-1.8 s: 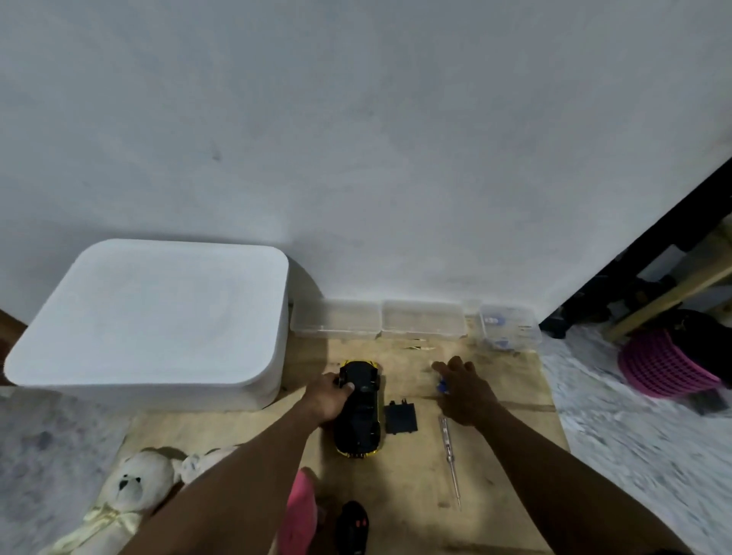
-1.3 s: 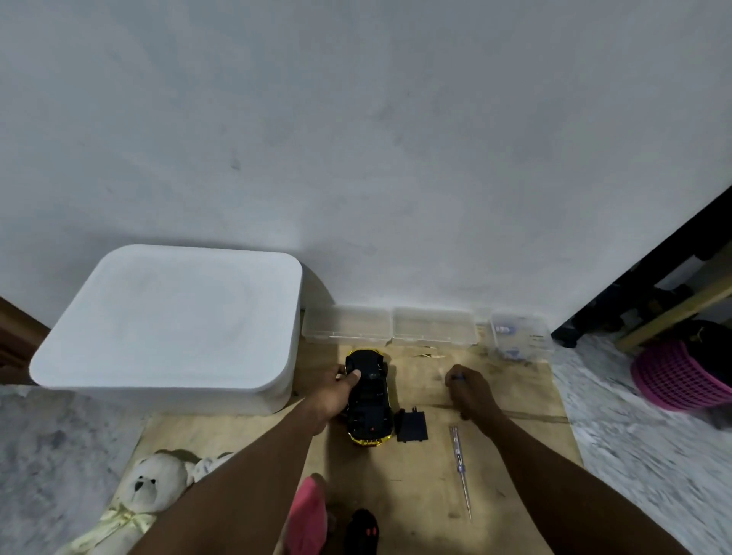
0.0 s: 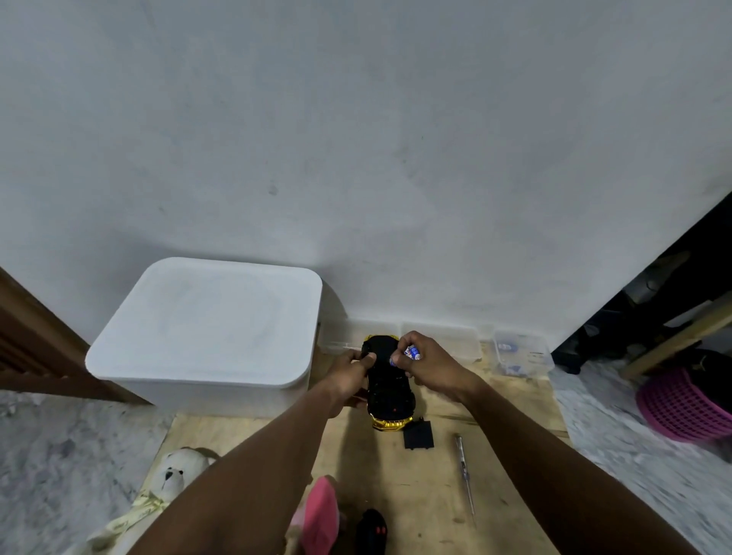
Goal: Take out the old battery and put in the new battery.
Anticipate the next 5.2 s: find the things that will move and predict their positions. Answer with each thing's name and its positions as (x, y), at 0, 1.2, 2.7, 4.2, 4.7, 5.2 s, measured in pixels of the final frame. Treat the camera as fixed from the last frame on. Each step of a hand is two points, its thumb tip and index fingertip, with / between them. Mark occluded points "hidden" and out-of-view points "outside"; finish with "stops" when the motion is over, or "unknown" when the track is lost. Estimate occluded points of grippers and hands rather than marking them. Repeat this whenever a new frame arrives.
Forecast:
gold toy car with black underside: (388, 383) (384, 369) (388, 370) (387, 359) stops
blue and white battery: (412, 352) (407, 358) (420, 345) (409, 334) (409, 337) (392, 354)
left hand: (372, 354)/(373, 361) (369, 345)/(371, 349) (371, 344)/(372, 352) (368, 337)/(369, 342) stops
right hand: (392, 355)/(397, 353) (394, 348)/(395, 349) (390, 344)/(396, 336) (408, 323)/(408, 311) (402, 342)/(399, 332) (397, 349)/(404, 341)

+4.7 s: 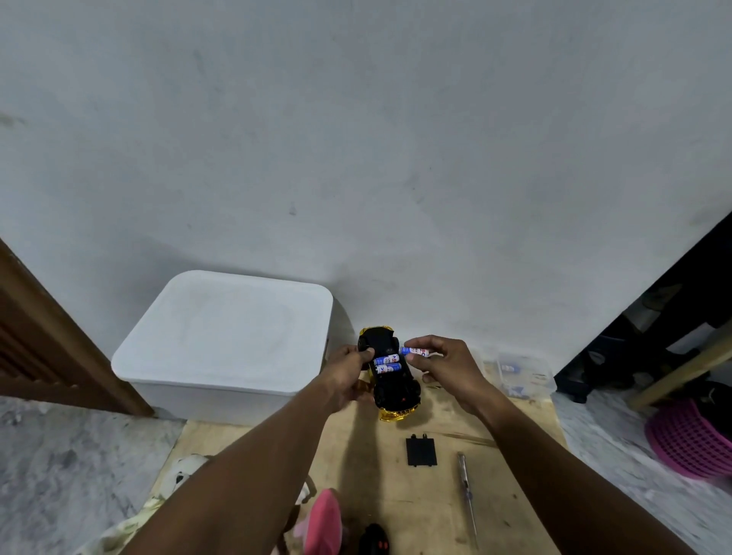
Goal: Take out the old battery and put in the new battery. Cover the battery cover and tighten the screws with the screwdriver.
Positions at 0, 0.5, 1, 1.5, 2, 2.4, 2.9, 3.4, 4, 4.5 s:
blue and white battery: (415, 351) (398, 368) (394, 372) (397, 374) (393, 386) (388, 391) (385, 375) hidden hidden hidden
black battery cover: (421, 451) (421, 451) (421, 451) (421, 451) (420, 448) (427, 416) (403, 362) (401, 371) (404, 371) (401, 366)
left hand: (372, 352)/(372, 357) (373, 351)/(373, 356) (376, 349)/(373, 356) (378, 350)/(378, 357) (375, 362)/(375, 365) (372, 363)/(372, 366) (379, 345)/(383, 346) (383, 351)/(388, 354) stops
right hand: (408, 356)/(405, 346) (403, 363)/(410, 356) (405, 366)/(407, 363) (434, 373)/(428, 365) (422, 463)/(423, 436) (435, 412)/(432, 405) (415, 351)/(407, 350) (409, 354)/(401, 354) (414, 356)/(405, 357) (412, 352)/(400, 350)

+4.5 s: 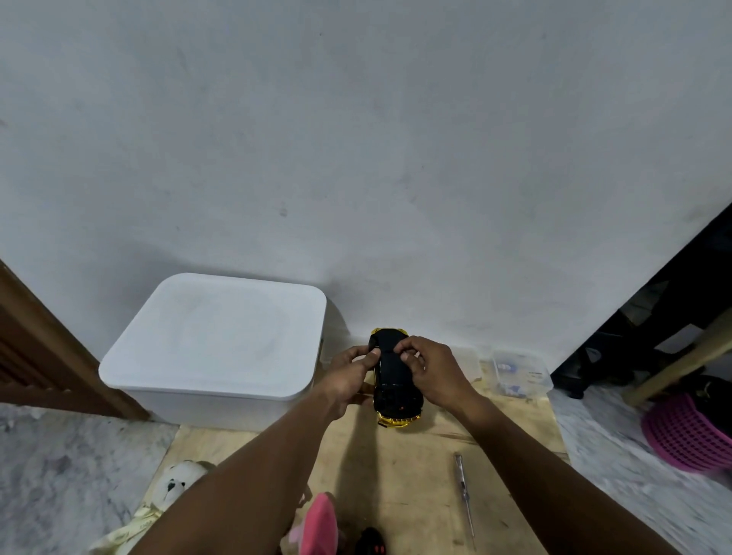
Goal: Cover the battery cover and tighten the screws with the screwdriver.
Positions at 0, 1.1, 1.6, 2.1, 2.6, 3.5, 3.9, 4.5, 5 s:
clear-handled screwdriver: (464, 492) (464, 492) (464, 492) (464, 492) (464, 492) (464, 492) (464, 490) (453, 319) (432, 314)
left hand: (380, 350)/(382, 352) (390, 349)/(382, 342) (383, 343)/(378, 341) (390, 353)/(384, 342) (392, 355)/(385, 345) (387, 355)/(376, 325) (382, 355)/(398, 349) (401, 355)/(407, 348) (402, 350)/(405, 346)
right hand: (407, 353)/(395, 351) (397, 352)/(397, 338) (399, 354)/(401, 347) (403, 356)/(409, 344) (404, 352)/(406, 349) (410, 350)/(412, 346) (455, 478)/(466, 458) (452, 321)/(474, 290) (430, 320)/(448, 272)

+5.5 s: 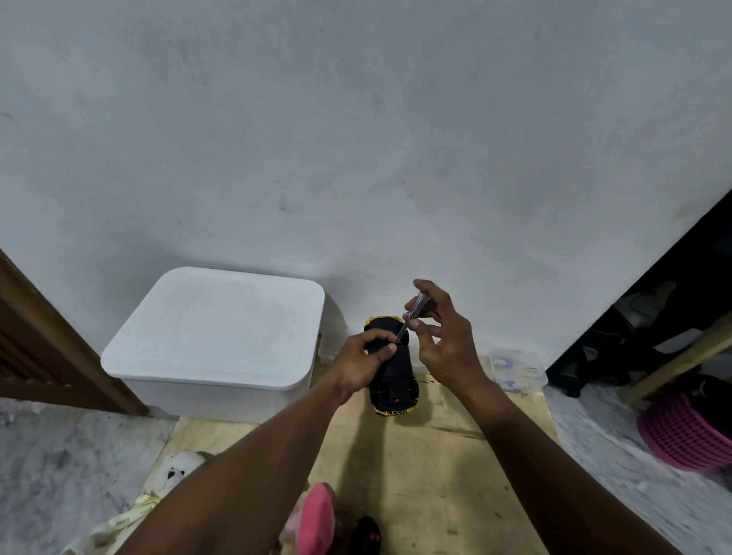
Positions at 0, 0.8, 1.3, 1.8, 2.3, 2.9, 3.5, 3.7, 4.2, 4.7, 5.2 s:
gold toy car with black underside: (391, 366) (390, 362) (391, 362) (386, 358) (384, 363) (384, 366) (384, 364) (383, 364) (387, 358) (382, 340) (384, 330)
black battery cover: (392, 360) (392, 357) (393, 357) (388, 354) (386, 358) (386, 361) (386, 359) (385, 359) (388, 353) (382, 335) hidden
clear-handled screwdriver: (412, 314) (410, 309) (401, 308) (398, 306) (399, 310) (399, 311) (401, 309) (397, 310) (400, 294) (425, 298) (409, 320)
left hand: (395, 343)/(399, 341) (392, 339)/(396, 337) (394, 340)/(397, 336) (389, 338)/(392, 333) (387, 344)/(389, 331) (386, 346)/(385, 332) (384, 345)/(383, 330) (384, 345)/(382, 330) (386, 339)/(386, 324) (368, 324)/(377, 299) (374, 318)/(356, 273)
right hand: (417, 322)/(417, 278) (415, 310)/(424, 282) (405, 311)/(406, 280) (407, 311)/(409, 277) (405, 309)/(409, 280) (405, 314)/(407, 279) (404, 314)/(409, 276) (401, 312)/(403, 275) (400, 308)/(403, 268) (418, 314)/(413, 299) (375, 351)/(403, 323)

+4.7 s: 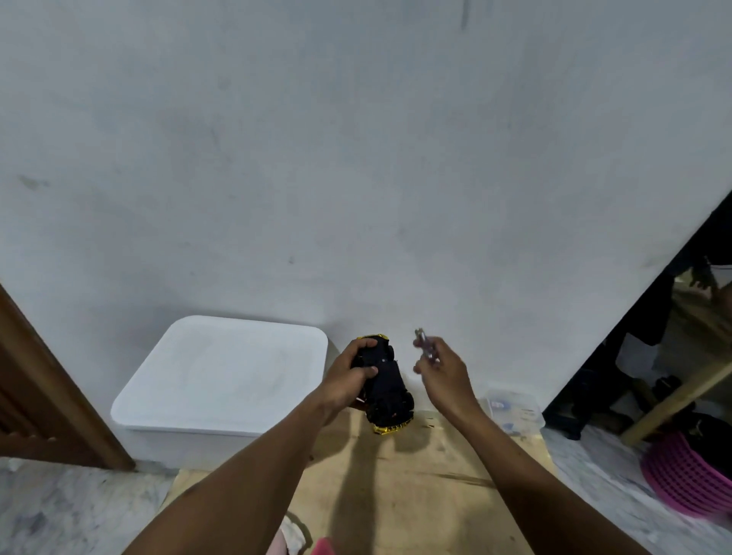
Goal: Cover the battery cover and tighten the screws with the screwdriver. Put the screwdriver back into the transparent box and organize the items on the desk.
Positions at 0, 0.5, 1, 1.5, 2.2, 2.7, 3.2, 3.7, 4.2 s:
gold toy car with black underside: (383, 385) (385, 374) (389, 380) (373, 458) (363, 481) stops
clear-handled screwdriver: (427, 347) (413, 369) (435, 388) (441, 392) (423, 385) (379, 403) (377, 402) (391, 388) (357, 388)
long transparent box lid: hidden hidden hidden (362, 391) (362, 391) (366, 388) (366, 387) (372, 383) (369, 364)
left hand: (371, 369)/(379, 345) (377, 364)/(359, 320) (389, 363)/(381, 346) (400, 449)/(378, 424) (390, 442)/(365, 416) (351, 403)/(354, 369) (346, 396)/(357, 365) (346, 389)/(353, 371) (348, 363)/(351, 350)
right hand: (418, 359)/(413, 345) (379, 396)/(404, 368) (405, 377)/(416, 377) (431, 376)/(427, 367) (420, 389)/(415, 388) (377, 405)/(377, 387) (379, 402)/(380, 393) (386, 398)/(385, 382) (371, 394)/(356, 386)

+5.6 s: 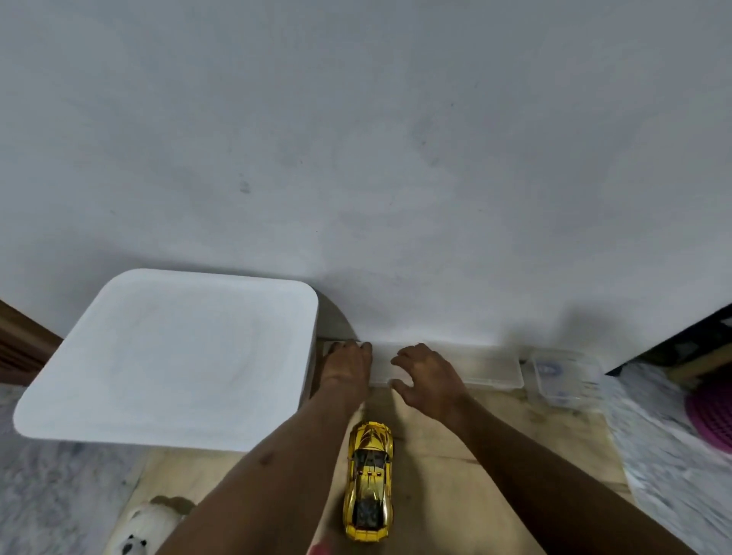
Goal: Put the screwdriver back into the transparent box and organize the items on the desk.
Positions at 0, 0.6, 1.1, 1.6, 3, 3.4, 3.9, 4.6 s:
white storage bin lid: (178, 357) (178, 357) (203, 356) (194, 353) (187, 343) (475, 439) (561, 543) outside
left hand: (357, 381)/(363, 344) (342, 343)/(323, 312) (101, 344)/(76, 328) (57, 335)/(74, 343) (57, 298)/(55, 308) (345, 368)/(325, 375) (467, 503)/(436, 493) (383, 516)/(370, 512)
right hand: (392, 379)/(393, 358) (399, 349)/(407, 324) (276, 337)/(310, 328) (261, 338)/(300, 338) (302, 298)/(343, 330) (568, 377)/(610, 402) (623, 500)/(655, 495) (453, 502)/(455, 488)

